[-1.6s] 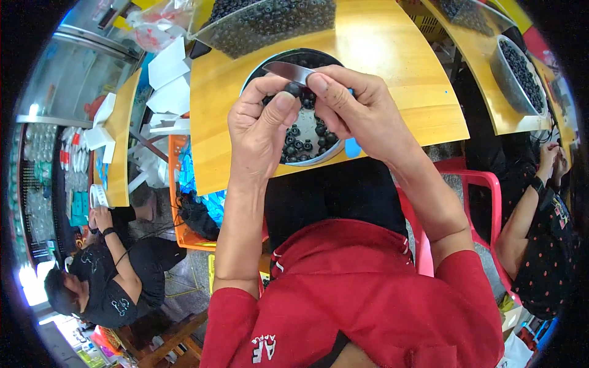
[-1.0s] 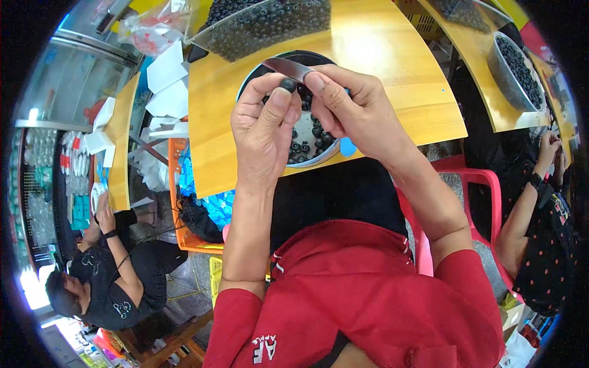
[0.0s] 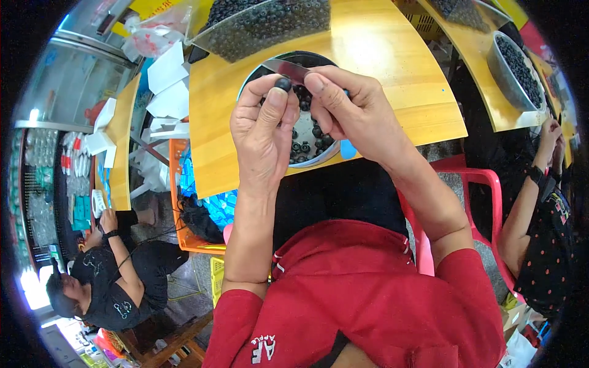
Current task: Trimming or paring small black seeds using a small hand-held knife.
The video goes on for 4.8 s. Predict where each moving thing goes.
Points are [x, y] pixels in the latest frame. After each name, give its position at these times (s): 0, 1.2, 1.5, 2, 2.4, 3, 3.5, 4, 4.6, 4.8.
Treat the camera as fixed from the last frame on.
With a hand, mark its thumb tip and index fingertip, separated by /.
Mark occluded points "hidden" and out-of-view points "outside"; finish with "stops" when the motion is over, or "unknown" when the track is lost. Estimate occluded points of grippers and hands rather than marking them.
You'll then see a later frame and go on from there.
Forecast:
small knife with blue handle: [317, 80] [336, 78] [332, 81] [311, 87] [330, 74] [366, 56] [349, 70] [338, 68] stops
small round black seed: [283, 85] [297, 92] [299, 99] [286, 94] [244, 105] hidden hidden hidden hidden hidden
left hand: [276, 94]/[276, 78] [295, 102]/[296, 80] [291, 102]/[292, 82] [278, 105]/[279, 86] [223, 121]/[243, 104] [201, 271]/[206, 273] [199, 241]/[191, 234] [289, 129]/[293, 120] [297, 121]/[298, 113] [307, 104]/[308, 88]
right hand: [315, 78]/[292, 79] [308, 86]/[300, 70] [317, 82]/[292, 80] [311, 86]/[284, 78] [331, 68]/[306, 66] [351, 45]/[327, 38] [340, 57]/[315, 51] [335, 62]/[310, 58] [333, 61]/[310, 62] [328, 67]/[311, 64]

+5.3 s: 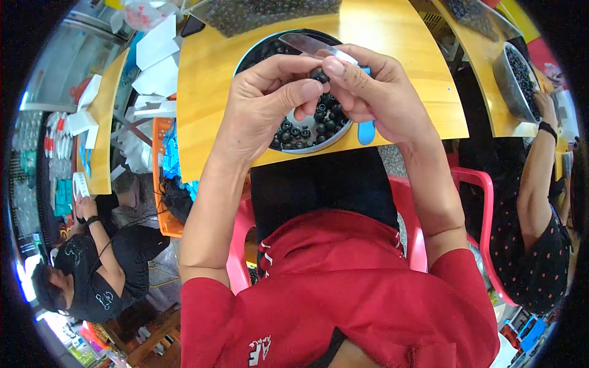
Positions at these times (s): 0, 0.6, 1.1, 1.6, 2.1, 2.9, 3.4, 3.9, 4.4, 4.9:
small knife with blue handle: [351, 62] [334, 65] [338, 61] [336, 62] [328, 71] [327, 69] [330, 70] [347, 61] [345, 68] [326, 70]
small round black seed: [319, 75] [299, 68] [300, 66] [305, 68] [298, 72] stops
left hand: [314, 87]/[322, 67] [297, 78]/[297, 62] [295, 77]/[296, 56] [303, 81]/[302, 61] [298, 82]/[297, 68] [291, 78]/[294, 64] [286, 83]/[287, 60] [294, 79]/[301, 55] [289, 75]/[301, 54] [289, 72]/[296, 58]
right hand: [333, 65]/[314, 59] [329, 65]/[307, 49] [332, 64]/[308, 55] [330, 58]/[315, 66] [320, 69]/[299, 64] [324, 64]/[306, 76] [327, 63]/[306, 71] [323, 57]/[307, 57] [318, 69]/[301, 60] [328, 64]/[300, 48]

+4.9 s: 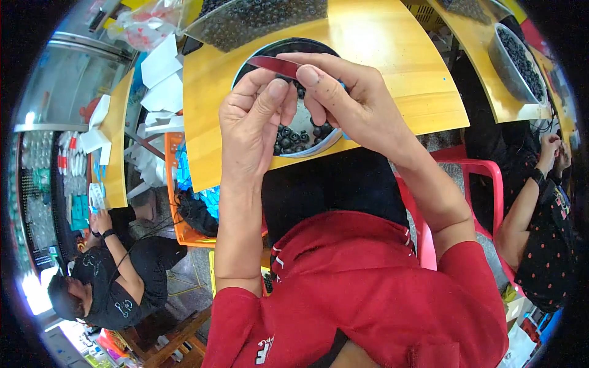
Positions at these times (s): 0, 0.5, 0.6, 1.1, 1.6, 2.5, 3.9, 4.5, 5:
small knife with blue handle: [308, 76] [310, 76] [310, 76] [311, 74] [313, 72] [312, 69] [348, 51] [352, 50] [338, 63]
small round black seed: [283, 78] [281, 79] [281, 79] [282, 77] [282, 77] [276, 75] [258, 84] hidden hidden
left hand: [276, 82]/[282, 68] [276, 86]/[281, 70] [275, 86]/[279, 70] [275, 83]/[278, 66] [274, 86]/[278, 68] [268, 84]/[278, 63] [250, 74]/[268, 70] [294, 100]/[290, 94] [286, 71]/[292, 52]
right hand: [308, 70]/[283, 58] [309, 69]/[280, 64] [309, 69]/[280, 64] [309, 67]/[281, 65] [310, 65]/[281, 68] [310, 63]/[284, 65] [324, 50]/[304, 47] [329, 47]/[308, 45] [308, 62]/[302, 65]

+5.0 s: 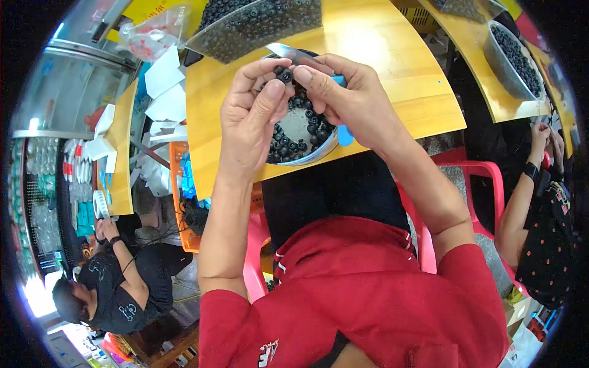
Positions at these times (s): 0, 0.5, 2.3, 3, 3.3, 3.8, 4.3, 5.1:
small knife with blue handle: [329, 73] [332, 72] [331, 71] [326, 77] [325, 80] [318, 80] [327, 74] [333, 68]
small round black seed: [285, 75] [285, 75] [296, 83] [297, 92] [300, 96] [301, 96] hidden hidden
left hand: [279, 83]/[285, 64] [280, 82]/[285, 64] [287, 94]/[288, 74] [296, 102]/[290, 82] [302, 106]/[296, 86] [301, 105]/[291, 88] [289, 108]/[288, 110] [290, 93]/[287, 76]
right hand: [300, 74]/[295, 76] [300, 74]/[296, 68] [300, 75]/[292, 71] [310, 80]/[293, 79] [310, 83]/[294, 80] [312, 80]/[288, 79] [314, 77]/[289, 71] [307, 69]/[305, 73]

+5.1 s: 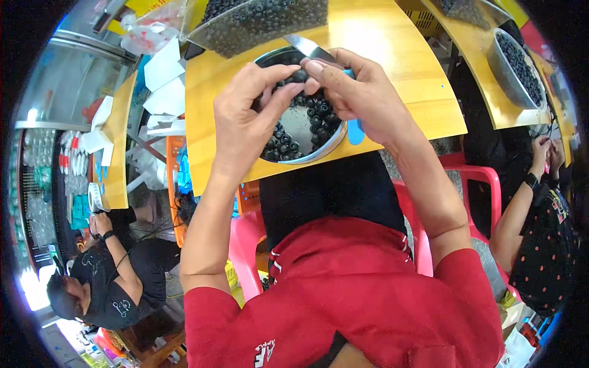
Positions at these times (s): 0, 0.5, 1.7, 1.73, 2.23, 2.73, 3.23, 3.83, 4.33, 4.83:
small knife with blue handle: [339, 67] [342, 66] [342, 65] [342, 66] [338, 73] [316, 75] [316, 78] [318, 76] stops
small round black seed: [300, 76] [299, 81] [298, 81] [297, 82] [300, 90] [286, 79] [288, 83] [290, 81] stops
left hand: [293, 90]/[291, 73] [301, 88]/[300, 86] [297, 88]/[301, 76] [296, 89]/[299, 77] [295, 98]/[300, 80] [282, 85]/[286, 74] [289, 87]/[287, 77] [290, 87]/[287, 74] [285, 89]/[283, 74] [290, 86]/[286, 72]
right hand: [312, 67]/[309, 71] [311, 69]/[305, 56] [308, 76]/[306, 56] [309, 74]/[306, 56] [311, 82]/[299, 73] [311, 74]/[290, 64] [307, 79]/[289, 67] [308, 77]/[288, 68] [310, 74]/[292, 82] [311, 73]/[291, 77]

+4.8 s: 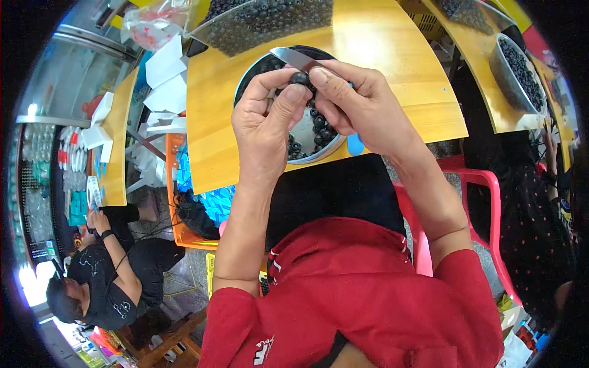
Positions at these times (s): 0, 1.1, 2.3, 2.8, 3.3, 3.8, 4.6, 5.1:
small knife with blue handle: [328, 73] [316, 80] [321, 77] [336, 76] [332, 76] [322, 75] stops
small round black seed: [299, 80] [291, 85] [294, 86] [294, 85] [293, 83] [287, 79] stops
left hand: [296, 86]/[292, 72] [287, 90]/[287, 76] [293, 95]/[289, 77] [293, 94]/[294, 79] [288, 91]/[293, 75] [280, 84]/[289, 71] [281, 83]/[279, 67] [281, 87]/[283, 69]
right hand: [318, 72]/[297, 77] [310, 77]/[289, 66] [318, 73]/[294, 84] [308, 78]/[298, 71] [309, 77]/[295, 75] [319, 68]/[292, 58] [313, 71]/[289, 67] [317, 69]/[293, 73]

